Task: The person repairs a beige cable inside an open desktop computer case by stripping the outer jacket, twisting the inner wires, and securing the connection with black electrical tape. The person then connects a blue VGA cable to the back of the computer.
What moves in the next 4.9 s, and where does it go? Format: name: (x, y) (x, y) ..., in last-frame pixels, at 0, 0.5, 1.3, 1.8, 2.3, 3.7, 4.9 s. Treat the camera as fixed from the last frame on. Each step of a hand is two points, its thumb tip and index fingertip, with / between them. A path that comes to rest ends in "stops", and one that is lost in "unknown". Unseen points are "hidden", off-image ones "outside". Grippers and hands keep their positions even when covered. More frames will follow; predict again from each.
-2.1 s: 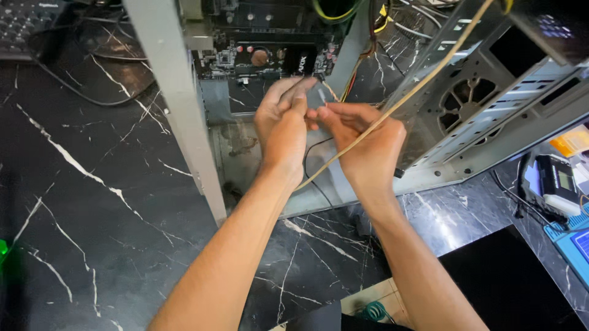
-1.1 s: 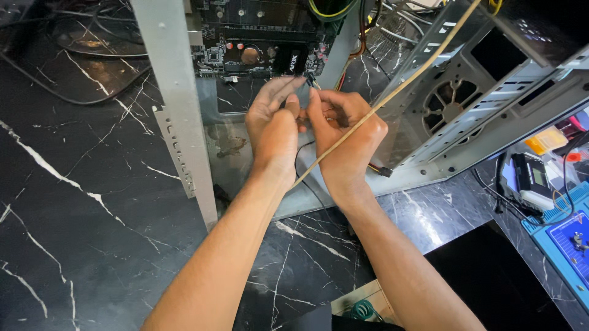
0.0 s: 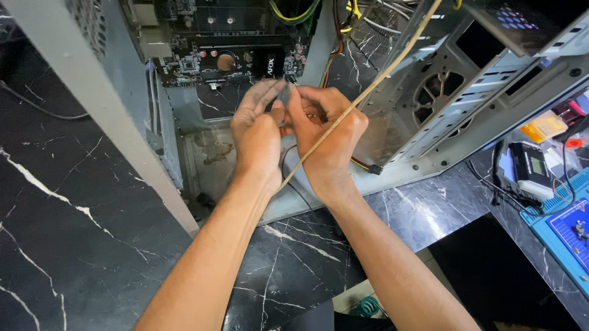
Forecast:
thin twisted wires with small black connectors: (290, 85) (292, 83) (296, 82) (302, 87) (299, 84) (298, 85) (305, 89)
left hand: (280, 103)/(277, 80) (281, 107)/(276, 81) (287, 113)/(276, 80) (284, 107)/(276, 80) (283, 107)/(279, 83) (286, 112)/(282, 82) (309, 91)/(287, 84)
right hand: (293, 89)/(294, 90) (294, 91)/(299, 90) (302, 90)/(305, 92) (306, 95)/(321, 85) (301, 86)/(313, 87) (302, 90)/(308, 84) (310, 96)/(305, 96)

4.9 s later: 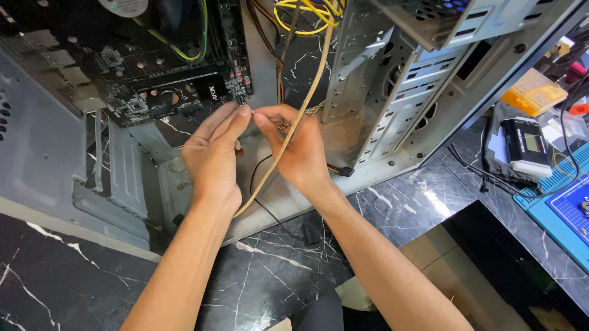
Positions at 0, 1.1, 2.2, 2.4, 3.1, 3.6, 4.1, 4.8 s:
thin twisted wires with small black connectors: (248, 109) (252, 110) (281, 133) (271, 132) (257, 123) (256, 122) (259, 123) (269, 129)
left hand: (251, 110)/(235, 105) (252, 106)/(246, 104) (284, 145)/(274, 123) (276, 142)/(265, 121) (266, 129)/(250, 114) (264, 129)/(248, 111) (265, 131)/(245, 110) (268, 133)/(262, 120)
right hand: (252, 115)/(249, 115) (252, 115)/(254, 114) (276, 149)/(271, 148) (266, 149)/(261, 151) (259, 136)/(265, 127) (256, 137)/(263, 127) (260, 135)/(266, 126) (275, 143)/(275, 137)

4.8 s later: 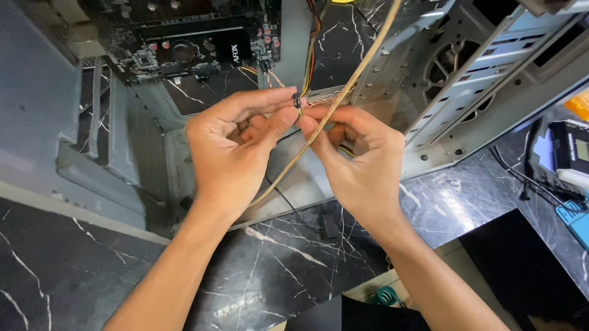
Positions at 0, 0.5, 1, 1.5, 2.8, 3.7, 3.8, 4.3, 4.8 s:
thin twisted wires with small black connectors: (298, 104) (298, 103) (276, 85) (271, 74) (264, 73) (264, 74) (261, 72) stops
left hand: (296, 109)/(290, 92) (297, 111)/(288, 88) (271, 95)/(261, 84) (255, 96)/(250, 81) (260, 86)/(261, 72) (258, 91)/(255, 72) (256, 99)/(258, 82) (255, 79)/(252, 66) (242, 73)/(254, 69)
right hand: (303, 121)/(304, 114) (305, 121)/(304, 115) (283, 100)/(282, 98) (276, 78)/(274, 88) (268, 78)/(266, 70) (261, 70)/(261, 64) (260, 69)/(263, 65) (261, 73)/(251, 76) (262, 74)/(264, 70)

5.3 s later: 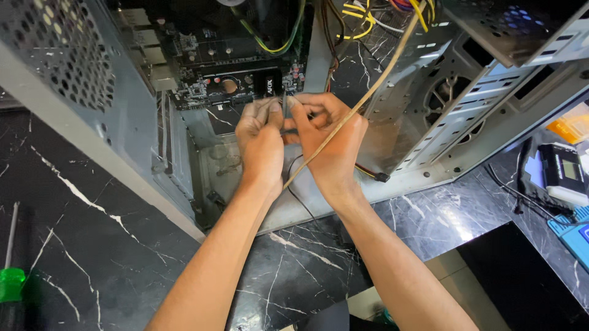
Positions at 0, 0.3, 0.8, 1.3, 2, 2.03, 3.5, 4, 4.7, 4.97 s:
thin twisted wires with small black connectors: (289, 97) (292, 99) (294, 100) (293, 100) (295, 104) (295, 104) (300, 115) (299, 117) (295, 108) (299, 109)
left hand: (275, 102)/(280, 100) (274, 104)/(280, 102) (278, 107)/(282, 104) (282, 109)/(281, 102) (280, 119)/(278, 100) stops
right hand: (284, 102)/(286, 97) (287, 108)/(300, 103) (288, 104)/(290, 105) (290, 107)/(293, 106) (296, 102)/(297, 105) (295, 102)/(296, 105) (301, 108)/(293, 109) (286, 108)/(281, 110) (291, 105)/(287, 108) (289, 100)/(287, 107)

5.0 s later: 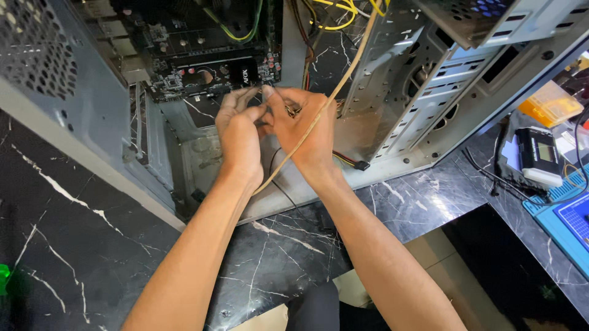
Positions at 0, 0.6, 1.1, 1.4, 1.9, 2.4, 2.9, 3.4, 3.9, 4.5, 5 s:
open desktop computer case: (299, 92) (299, 92) (340, 65) (340, 60) (368, 53) (344, 33) (332, 26) outside hidden hidden hidden
thin twisted wires with small black connectors: (276, 97) (295, 103) stops
black power cord: hidden hidden hidden hidden hidden (120, 59) (149, 68) (134, 45) hidden hidden outside
VGA cable with blue plug: hidden hidden hidden (96, 110) (96, 110) (136, 76) (178, 87) stops
left hand: (261, 107)/(257, 89) (294, 184)/(288, 134) (195, 234)/(111, 207) (173, 241)/(112, 201) (212, 210)/(189, 169) (163, 98)/(133, 74) (159, 100)/(136, 63) (136, 63)/(140, 53) unknown
right hand: (264, 89)/(264, 96) (332, 169)/(329, 160) (376, 157)/(469, 122) (381, 151)/(470, 108) (391, 170)/(440, 147) (210, 222)/(246, 226) (217, 207)/(242, 213) (224, 198)/(244, 209) unknown

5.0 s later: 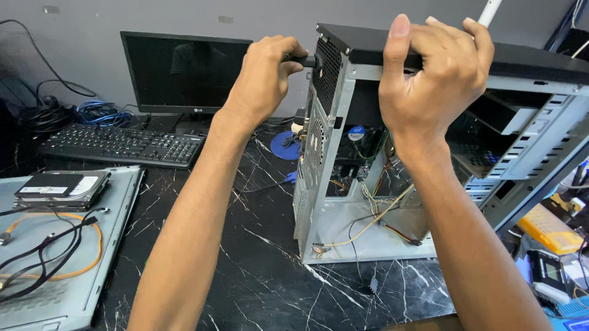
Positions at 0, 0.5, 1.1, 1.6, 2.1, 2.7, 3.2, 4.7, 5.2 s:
open desktop computer case: (419, 147) (413, 145) (421, 141) (406, 158) (396, 169) (380, 165) stops
black power cord: (304, 62) (307, 62) (311, 59) (306, 63) (234, 129) stops
VGA cable with blue plug: (292, 177) (292, 177) (292, 177) (292, 177) (292, 177) (297, 180) (280, 125) (275, 136) (273, 130)
left hand: (294, 63)/(304, 56) (308, 64)/(315, 58) (312, 65)/(312, 64) (308, 63)/(291, 61) (274, 162)/(276, 155) (298, 184)/(288, 169) (274, 136)/(278, 133) (272, 137)/(277, 138) (265, 130)/(283, 123)
right hand: (404, 22)/(396, 50) (409, 28)/(399, 56) (403, 39)/(398, 59) unknown

